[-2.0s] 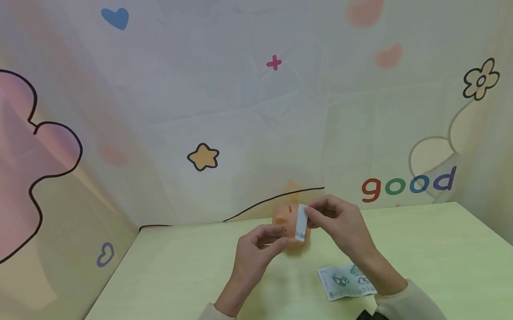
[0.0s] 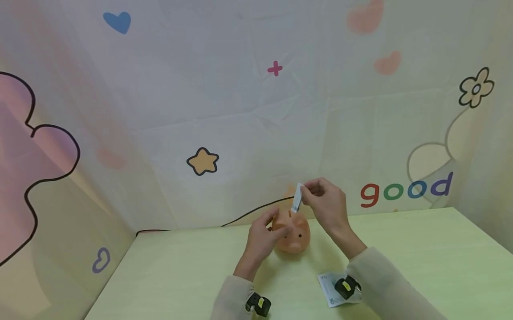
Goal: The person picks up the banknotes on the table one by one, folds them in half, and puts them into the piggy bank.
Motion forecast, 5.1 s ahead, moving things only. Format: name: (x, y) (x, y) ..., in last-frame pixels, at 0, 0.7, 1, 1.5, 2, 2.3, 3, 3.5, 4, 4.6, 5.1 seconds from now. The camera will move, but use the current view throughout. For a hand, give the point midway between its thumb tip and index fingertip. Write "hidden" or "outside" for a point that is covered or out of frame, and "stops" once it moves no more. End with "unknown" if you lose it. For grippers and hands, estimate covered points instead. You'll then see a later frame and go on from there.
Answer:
pale green banknote: (297, 198) (295, 199) (294, 201) (293, 203) (293, 203) (294, 204) (291, 206) stops
right hand: (301, 186) (299, 188) (298, 190) (298, 192) (297, 192) (296, 192) (293, 191) (293, 192) (296, 192) (291, 193) (292, 196)

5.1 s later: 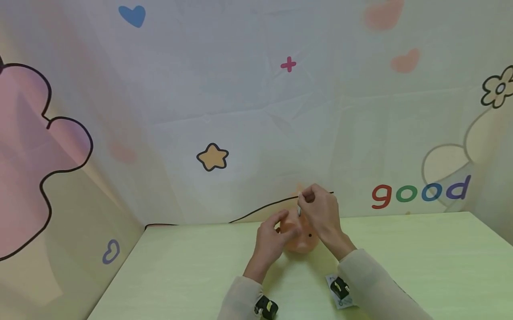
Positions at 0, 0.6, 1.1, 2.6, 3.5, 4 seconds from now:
right hand: (301, 195) (300, 198) (301, 199) (300, 204) (300, 205) (299, 209)

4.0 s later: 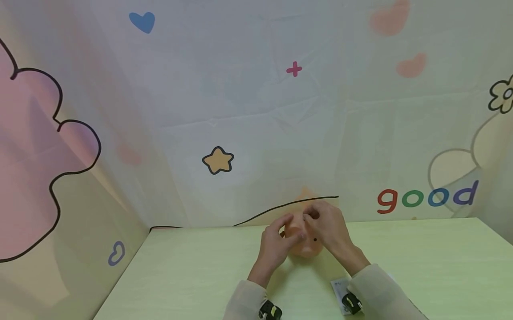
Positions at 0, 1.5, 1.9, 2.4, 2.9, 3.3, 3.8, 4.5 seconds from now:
right hand: (304, 212) (305, 214) (311, 212) (323, 212) (338, 217) (351, 223) (363, 232) (377, 249)

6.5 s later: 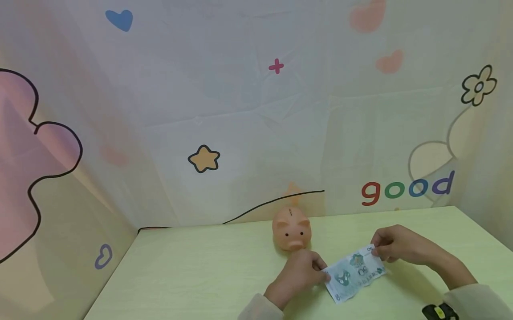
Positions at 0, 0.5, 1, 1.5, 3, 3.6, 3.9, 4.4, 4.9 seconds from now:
green 50 banknote: (354, 273) (348, 259) (338, 241) (328, 223) (309, 215) (312, 221) (314, 221) (313, 222) (313, 216)
left hand: (326, 268) (321, 253) (310, 232) (298, 214) (303, 209) (308, 212) (308, 211) (310, 213) (296, 202)
right hand: (369, 245) (367, 237) (361, 226) (355, 211) (316, 209) (310, 212) (311, 211) (311, 212) (320, 205)

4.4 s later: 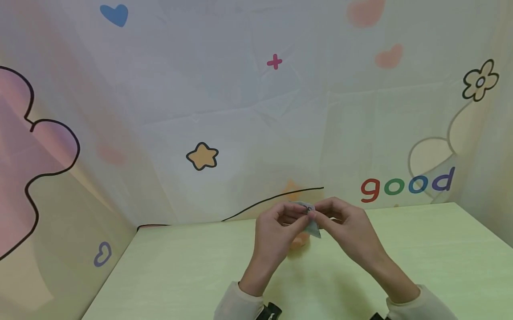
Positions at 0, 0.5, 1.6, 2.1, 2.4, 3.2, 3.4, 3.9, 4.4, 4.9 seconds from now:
left hand: (308, 211) (294, 200) (295, 205) (297, 204) (297, 205) (300, 208) (304, 210) (302, 211) (300, 205) (296, 204)
right hand: (309, 210) (319, 203) (324, 202) stops

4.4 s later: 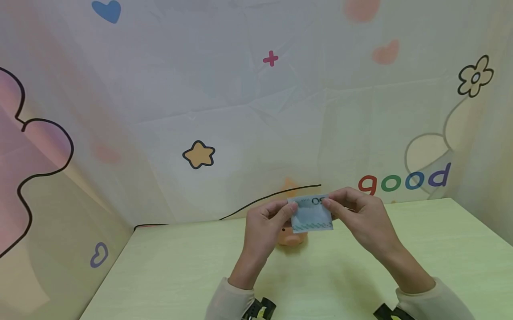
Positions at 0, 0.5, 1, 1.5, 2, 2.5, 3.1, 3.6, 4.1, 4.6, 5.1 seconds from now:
green 50 banknote: (311, 214) (310, 215) (312, 214) (314, 213) (316, 210) (317, 208) stops
right hand: (322, 200) (321, 200) (323, 200) (324, 198) (327, 197) (328, 196) (329, 195) stops

